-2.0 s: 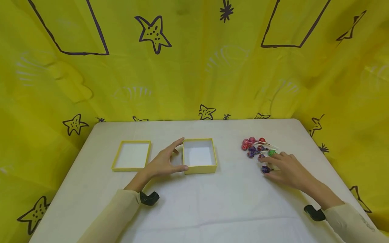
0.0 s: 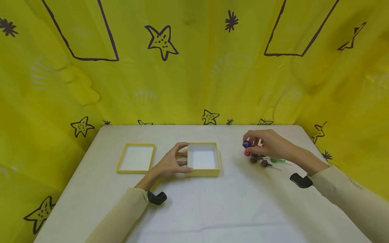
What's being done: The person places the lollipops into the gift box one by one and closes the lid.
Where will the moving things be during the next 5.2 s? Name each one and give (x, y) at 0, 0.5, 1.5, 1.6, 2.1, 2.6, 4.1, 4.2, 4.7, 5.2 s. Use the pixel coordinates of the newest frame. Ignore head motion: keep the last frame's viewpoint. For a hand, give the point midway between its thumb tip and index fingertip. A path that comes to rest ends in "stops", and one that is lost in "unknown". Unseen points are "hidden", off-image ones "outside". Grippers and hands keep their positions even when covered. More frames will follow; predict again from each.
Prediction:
purple lollipop: (246, 144) (227, 136) (198, 150) (197, 153) (194, 161) (194, 165) stops
right hand: (249, 148) (229, 139) (200, 153) (200, 156) (196, 163) (196, 166) (203, 157) (206, 154) (237, 148) (251, 156)

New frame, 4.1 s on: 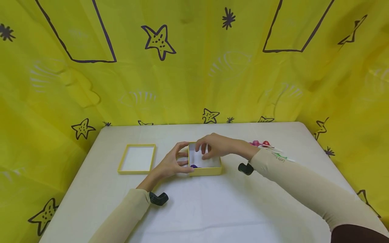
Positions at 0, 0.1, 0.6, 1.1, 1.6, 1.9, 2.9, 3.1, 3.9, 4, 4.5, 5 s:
purple lollipop: (254, 158) (254, 158) (254, 158) (254, 157) (254, 156) (255, 156) (254, 154) (254, 151) (246, 135) (245, 134) (234, 132) (217, 133)
right hand: (203, 157) (206, 153) (237, 147) (252, 155) (256, 158) (257, 159) (257, 157) (257, 153) (249, 138) (248, 137) (237, 135) (220, 136)

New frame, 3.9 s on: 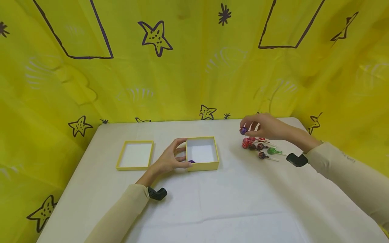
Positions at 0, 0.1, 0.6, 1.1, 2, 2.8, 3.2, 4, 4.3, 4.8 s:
purple lollipop: (243, 130) (242, 129) (231, 127) (215, 129) (195, 143) (192, 152) (191, 155) stops
right hand: (246, 133) (245, 133) (234, 130) (217, 132) (197, 145) (194, 154) (193, 156) (193, 158) (193, 157) (197, 151)

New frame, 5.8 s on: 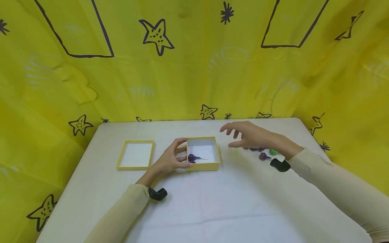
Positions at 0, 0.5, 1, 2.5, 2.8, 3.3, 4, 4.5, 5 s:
purple and red lollipop: (263, 156) (263, 156) (263, 156) (263, 156) (263, 156) (263, 156) (263, 150) (258, 137) (246, 125)
right hand: (228, 140) (249, 140) (261, 148) (265, 158) (265, 158) (265, 158) (266, 154) (261, 141) (249, 129)

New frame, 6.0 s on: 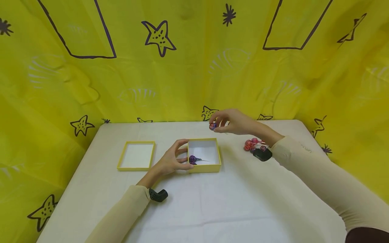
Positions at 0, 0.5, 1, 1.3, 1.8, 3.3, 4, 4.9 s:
purple and red lollipop: (213, 126) (199, 138) (195, 147) (195, 148) (194, 151) stops
right hand: (215, 129) (201, 140) (196, 149) (196, 150) (194, 153) (194, 154) (197, 153) (233, 141)

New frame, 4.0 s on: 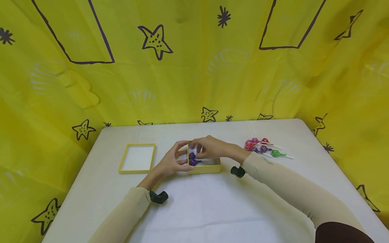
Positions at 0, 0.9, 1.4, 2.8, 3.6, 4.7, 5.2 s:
green lollipop: (275, 154) (275, 154) (275, 154) (275, 153) (275, 153) (275, 145) (268, 133)
right hand: (197, 154) (232, 141) (259, 141) (277, 155) (277, 155) (278, 147) (272, 135)

